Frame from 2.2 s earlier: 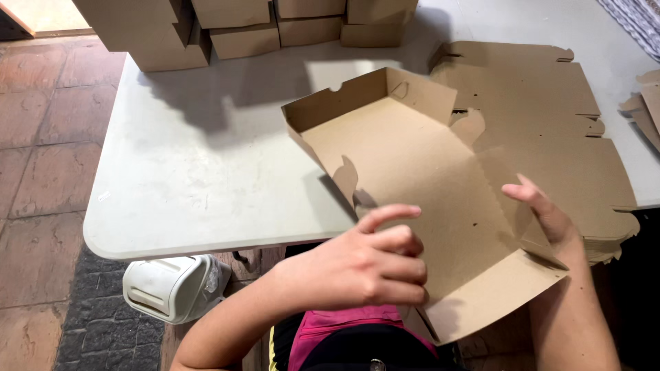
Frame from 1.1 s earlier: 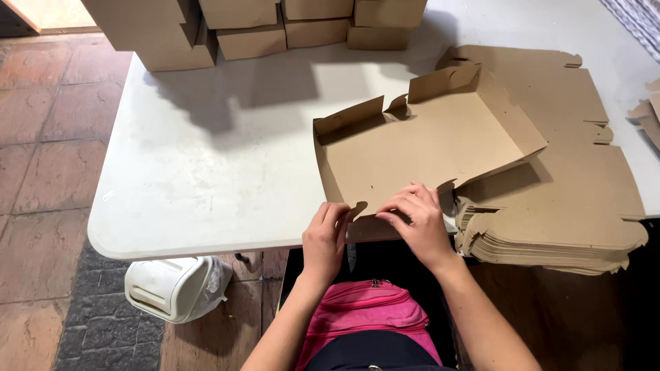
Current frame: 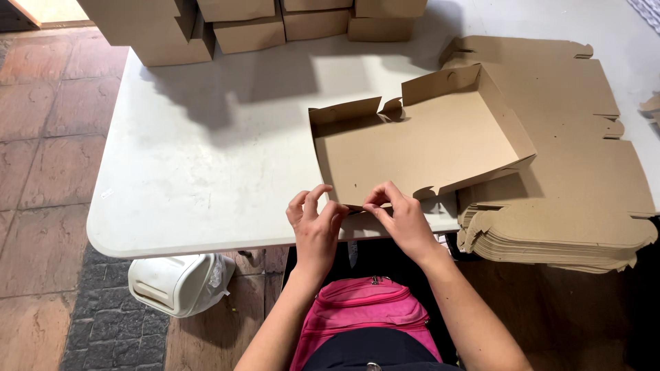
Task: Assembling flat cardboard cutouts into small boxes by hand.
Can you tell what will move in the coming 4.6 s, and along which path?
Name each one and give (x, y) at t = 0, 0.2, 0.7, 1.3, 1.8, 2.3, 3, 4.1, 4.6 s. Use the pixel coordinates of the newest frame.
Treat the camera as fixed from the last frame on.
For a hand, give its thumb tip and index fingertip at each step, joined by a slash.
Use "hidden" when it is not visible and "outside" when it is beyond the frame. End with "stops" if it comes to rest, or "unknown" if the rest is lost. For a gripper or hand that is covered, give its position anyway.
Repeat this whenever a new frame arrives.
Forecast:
brown cardboard box with lid: (418, 142) (415, 144) (413, 143) (412, 138) (409, 142) (394, 135) (397, 135) (390, 130) (418, 136)
left hand: (343, 208)/(342, 214) (346, 211)/(341, 202) (390, 198)/(383, 200) (390, 199)/(382, 193) (370, 198)/(365, 200) (376, 199)/(369, 200) (374, 199)/(368, 200) (349, 193)/(342, 175) (344, 212)/(343, 169)
right hand: (365, 206)/(369, 202) (415, 192)/(419, 188) (431, 204)/(434, 197) (412, 197)/(408, 200) (410, 200)/(408, 205) (393, 206)/(390, 208) (392, 205)/(395, 203) (402, 183)/(405, 200) (473, 128)/(456, 140)

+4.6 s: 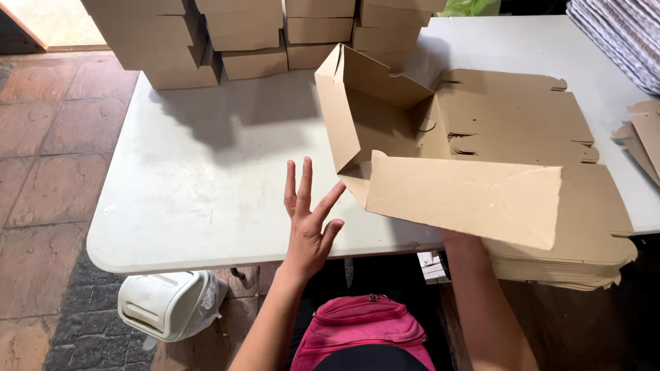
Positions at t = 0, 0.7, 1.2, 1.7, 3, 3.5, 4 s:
brown cardboard box with lid: (412, 155) (397, 176) (371, 185) (377, 171) (381, 169) (370, 164) (373, 164)
left hand: (346, 222)/(346, 182) (363, 215)/(359, 180) (340, 214)/(344, 216) (359, 226)/(351, 227) (362, 235)/(358, 236) (353, 224)/(344, 228) (354, 224)/(346, 232)
right hand: (462, 148)/(448, 159) (457, 145)/(444, 143) (519, 141)/(502, 142) (383, 238)/(383, 239) (389, 230)/(379, 232) (374, 236)/(366, 229) (367, 234)/(360, 227)

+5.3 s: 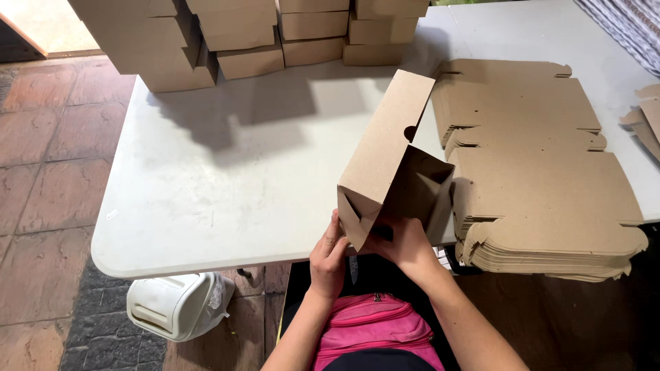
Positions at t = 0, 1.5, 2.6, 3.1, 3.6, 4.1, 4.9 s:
brown cardboard box with lid: (392, 170) (381, 161) (399, 191) (395, 192) (392, 196) (386, 195) (375, 198)
left hand: (346, 236)/(351, 237) (369, 237)/(317, 194) (314, 205)/(336, 178) (352, 245)/(360, 220) (347, 251)/(360, 232) (365, 273)/(359, 241) (344, 213)/(328, 170)
right hand: (363, 231)/(377, 243) (349, 239)/(350, 231) (453, 193)/(460, 170) (457, 204)/(459, 182) (457, 208)/(458, 191) (466, 210)/(450, 200) (404, 207)/(418, 164)

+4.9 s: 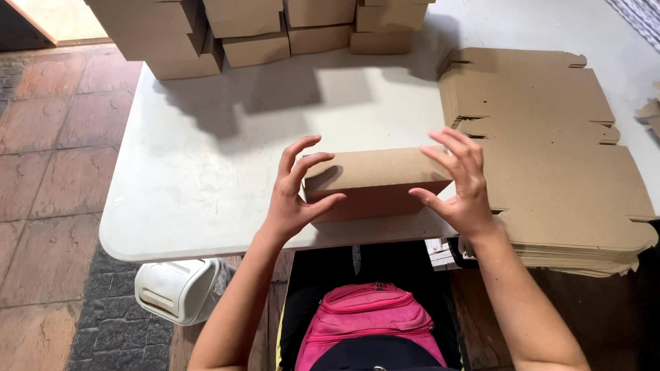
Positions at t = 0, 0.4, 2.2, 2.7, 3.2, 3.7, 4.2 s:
flat cardboard box cutout: (541, 139) (541, 139) (541, 139) (541, 139) (541, 139) (544, 140) (563, 140)
left hand: (346, 197)/(331, 154) (355, 191)/(356, 173) (323, 196)/(286, 168) (322, 197)/(288, 168) (352, 202)/(340, 176) (458, 255)/(457, 227) (474, 255)/(472, 211)
right hand: (407, 193)/(422, 149) (383, 185)/(381, 172) unknown

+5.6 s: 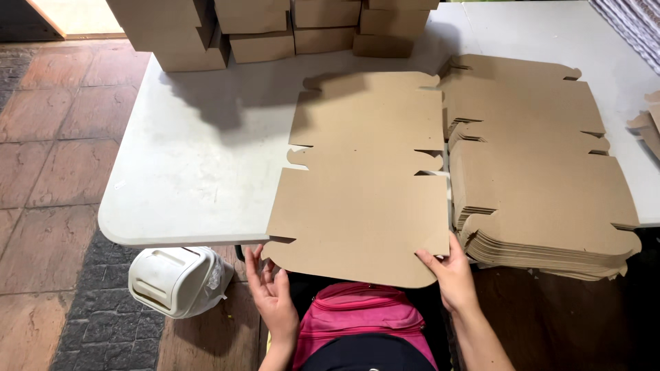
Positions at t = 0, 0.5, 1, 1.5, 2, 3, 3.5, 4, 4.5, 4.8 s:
flat cardboard box cutout: (363, 170) (356, 151) (362, 141) (362, 138) (355, 144) stops
left hand: (280, 271)/(250, 250) (290, 247)/(286, 240) (369, 250)/(374, 229) (373, 222)/(373, 222) (382, 242)/(392, 229) (371, 243)/(372, 236) (298, 240)/(283, 238) (331, 240)/(327, 232) (327, 237)/(328, 233) (326, 229)/(320, 224)
right hand: (419, 251)/(430, 227) (422, 212)/(448, 184) (437, 228)/(441, 207) (433, 244)/(434, 234) (429, 235)/(436, 229) (399, 252)/(398, 222) (400, 251)/(400, 226) (404, 252)/(396, 228) (404, 248)/(401, 229) (411, 229)/(410, 224)

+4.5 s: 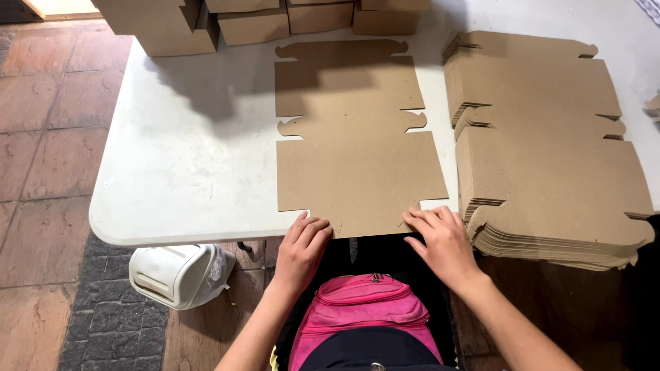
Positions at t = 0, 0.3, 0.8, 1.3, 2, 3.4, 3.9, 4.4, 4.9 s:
flat cardboard box cutout: (356, 136) (357, 135) (354, 132) (355, 130) (357, 143) (352, 149) (354, 150) (350, 149) (347, 150)
left hand: (330, 232)/(331, 228) (328, 222)/(322, 218) (327, 189)/(316, 175) (373, 237)/(374, 202) (330, 233)/(318, 200) (396, 249)/(400, 216) (398, 251)/(401, 219) (397, 252)/(400, 219) (397, 256)/(393, 222)
right hand: (409, 239)/(406, 220) (417, 221)/(416, 214) (401, 181)/(410, 175) (384, 219)/(389, 188) (421, 218)/(421, 210) (427, 163)/(448, 151) (420, 161)/(440, 155) (396, 156)/(411, 134) (363, 167)/(380, 146)

